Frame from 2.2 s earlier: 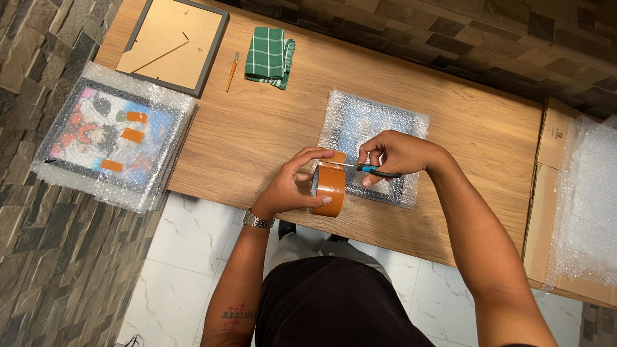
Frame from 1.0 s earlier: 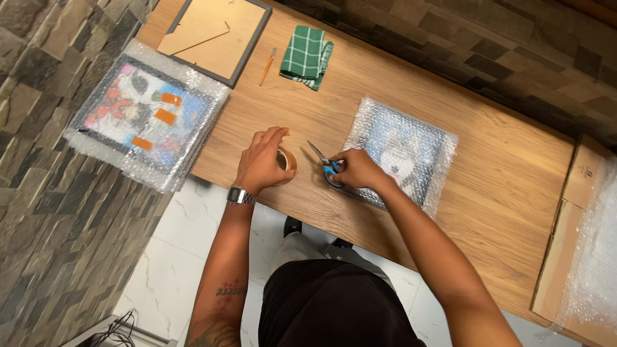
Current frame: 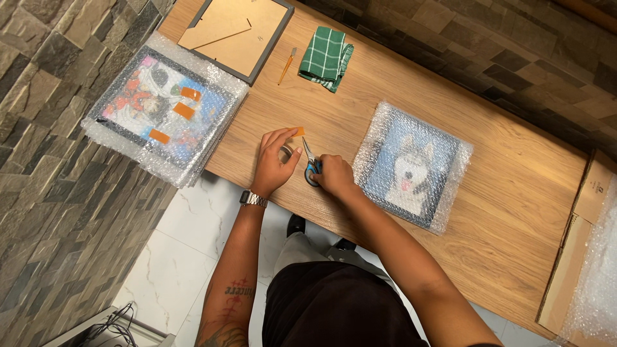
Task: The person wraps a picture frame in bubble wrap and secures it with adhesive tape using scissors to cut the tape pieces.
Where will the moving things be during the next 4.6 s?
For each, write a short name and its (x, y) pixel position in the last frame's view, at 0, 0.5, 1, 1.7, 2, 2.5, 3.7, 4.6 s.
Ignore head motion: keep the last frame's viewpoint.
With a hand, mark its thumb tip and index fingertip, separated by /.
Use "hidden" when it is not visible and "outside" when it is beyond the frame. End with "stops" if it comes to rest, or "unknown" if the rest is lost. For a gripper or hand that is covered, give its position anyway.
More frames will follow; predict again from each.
piece of orange tape: (299, 131) (356, 143) (431, 167) (432, 176) (420, 169) (416, 161) stops
left hand: (300, 150)/(299, 132) (349, 159)/(362, 145) (405, 165)/(419, 144) (402, 168)/(409, 157) (403, 169)/(411, 158) (403, 169)/(420, 154) (402, 169)/(414, 161) (401, 174)/(406, 171)
right hand: (314, 177)/(321, 165) (362, 142)/(361, 143) (436, 170)/(439, 171) (433, 181)/(436, 182) (423, 170)/(434, 176) (413, 164)/(421, 171) (411, 169)/(419, 175) (410, 180)/(415, 167)

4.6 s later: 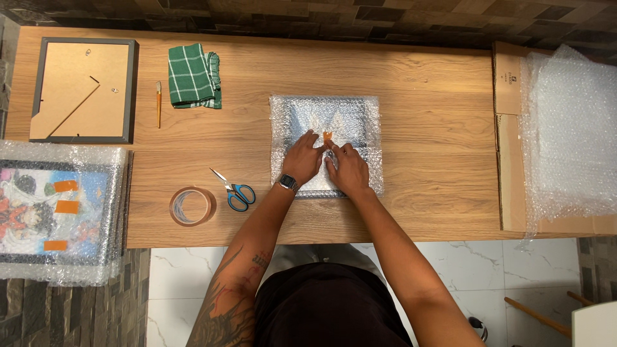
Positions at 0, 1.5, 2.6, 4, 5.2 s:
orange-brown tape roll: (192, 205) (223, 180) (255, 175) (264, 181) (249, 208)
piece of orange tape: (328, 138) (313, 146) stops
left hand: (321, 156)/(325, 150) (234, 206)/(198, 156) (261, 197)/(250, 152) (265, 204)/(258, 157) (248, 223)/(238, 175)
right hand: (328, 160)/(328, 145) (224, 174)/(210, 161) (252, 161)/(258, 159) (258, 162)/(263, 159) (244, 170)/(218, 146)

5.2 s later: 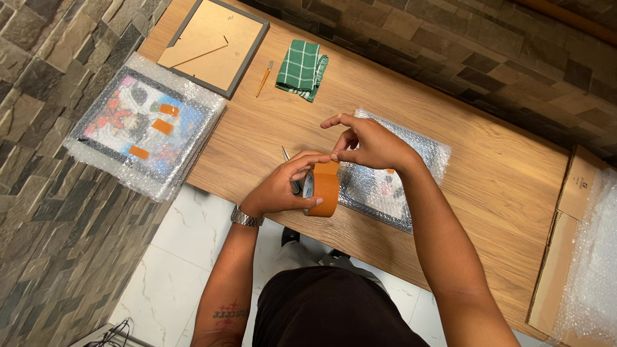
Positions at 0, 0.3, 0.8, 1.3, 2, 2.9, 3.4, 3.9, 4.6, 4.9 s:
orange-brown tape roll: (321, 193) (291, 186) (279, 187) (296, 179) (318, 177) (314, 178) (284, 167) (269, 171) (260, 174) (260, 174)
blue-handled scissors: (288, 157) (303, 157) (328, 156) (351, 155) (350, 152) (352, 152) (334, 144) (294, 173) (299, 173) (299, 173)
piece of orange tape: hidden hidden hidden hidden hidden (314, 143) (282, 135) (265, 148) (313, 139) (361, 130)
left hand: (323, 203)/(332, 160) (292, 194)/(292, 152) (278, 195)/(274, 151) (294, 187)/(295, 142) (314, 187)/(320, 138) (312, 187)/(318, 140) (290, 178)/(290, 131) (279, 181)/(273, 147) (316, 160)/(318, 135) (346, 157)/(351, 138)
right hand: (336, 158)/(323, 130) (312, 155)/(308, 144) (299, 178)/(302, 174) (352, 179)/(346, 160) (352, 179)/(350, 159) (352, 174)/(353, 155) (336, 161)/(337, 148) (298, 186)/(302, 171) (322, 135)/(321, 133) (365, 134)/(365, 127)

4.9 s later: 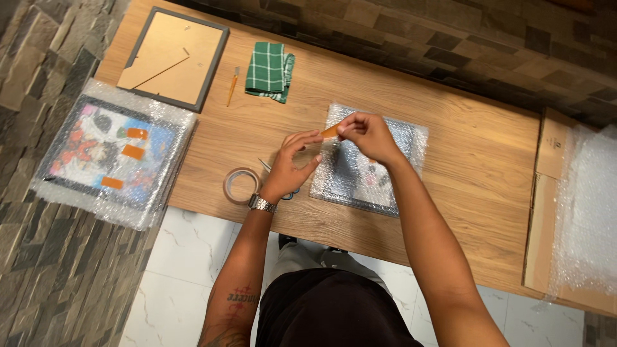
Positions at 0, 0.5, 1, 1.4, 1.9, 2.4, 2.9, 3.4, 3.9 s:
orange-brown tape roll: (242, 185) (242, 185) (242, 185) (242, 185) (242, 185) (242, 185) (245, 182) (268, 172) (300, 169)
piece of orange tape: (331, 131) (365, 147) (354, 151) (351, 151) (350, 152) (349, 151) (344, 154) stops
left hand: (322, 158)/(324, 139) (341, 163)/(346, 150) (340, 164)/(344, 151) (340, 165)/(347, 153) (340, 165)/(345, 161) (339, 169)/(343, 165) (265, 192)/(226, 159) (272, 199)/(255, 154) (299, 193)/(295, 148)
right hand: (337, 132)/(336, 125) (369, 145)/(368, 142) (354, 149)/(355, 145) (352, 148)/(350, 140) (349, 150)/(349, 137) (354, 146)/(357, 137) (294, 158)/(294, 151) (276, 168)/(263, 152) (300, 156)/(306, 155)

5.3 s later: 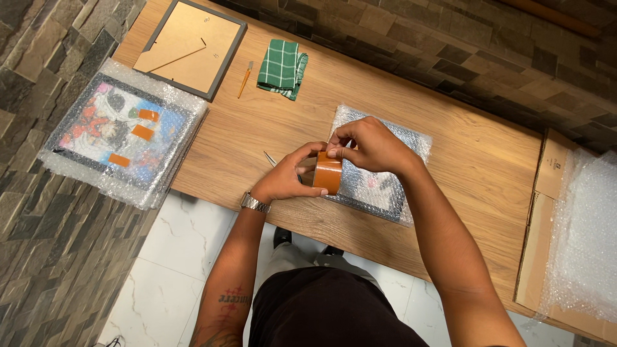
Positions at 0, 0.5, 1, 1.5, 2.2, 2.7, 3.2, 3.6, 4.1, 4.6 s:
orange-brown tape roll: (327, 173) (325, 179) (322, 183) (301, 184) (270, 186) (280, 184) (311, 182) stops
blue-handled scissors: (274, 163) (274, 163) (274, 163) (274, 163) (306, 161) (333, 160) (346, 162) (348, 159) stops
left hand: (327, 196)/(327, 152) (328, 198)/(327, 158) (326, 192)/(323, 139) (305, 194)/(303, 154) (273, 195)/(267, 155) (283, 195)/(280, 152) (313, 193)/(315, 147) (317, 192)/(318, 146) stops
right hand: (331, 155)/(337, 154) (332, 157)/(333, 156) (331, 156)/(330, 129) (317, 130)/(312, 109) (290, 183)/(294, 175) (344, 182)/(332, 157) (353, 184)/(345, 165) (356, 181)/(347, 160) (358, 176)/(353, 156) (356, 177)/(354, 158)

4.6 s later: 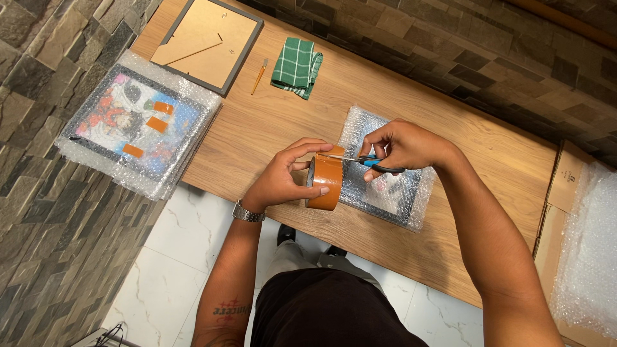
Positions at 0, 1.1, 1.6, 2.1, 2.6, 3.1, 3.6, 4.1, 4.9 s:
orange-brown tape roll: (324, 183) (273, 175) (259, 175) stops
blue-handled scissors: (362, 160) (293, 174) stops
piece of orange tape: (334, 150) (274, 151) (295, 140) (372, 144) (443, 164) (424, 179) (413, 174) stops
left hand: (329, 194)/(332, 149) (284, 184)/(275, 154) (288, 160)/(295, 138) (360, 166)/(376, 147) (405, 188)/(415, 175) (399, 191)/(405, 177) (398, 192)/(410, 176) stops
right hand: (365, 182)/(364, 162) (295, 187)/(301, 172) (308, 155)/(308, 145) (377, 140)/(378, 137) (452, 161)/(453, 158) (427, 174)/(425, 167) (416, 169)/(415, 160) (416, 170)/(416, 157) (417, 170)/(424, 158)

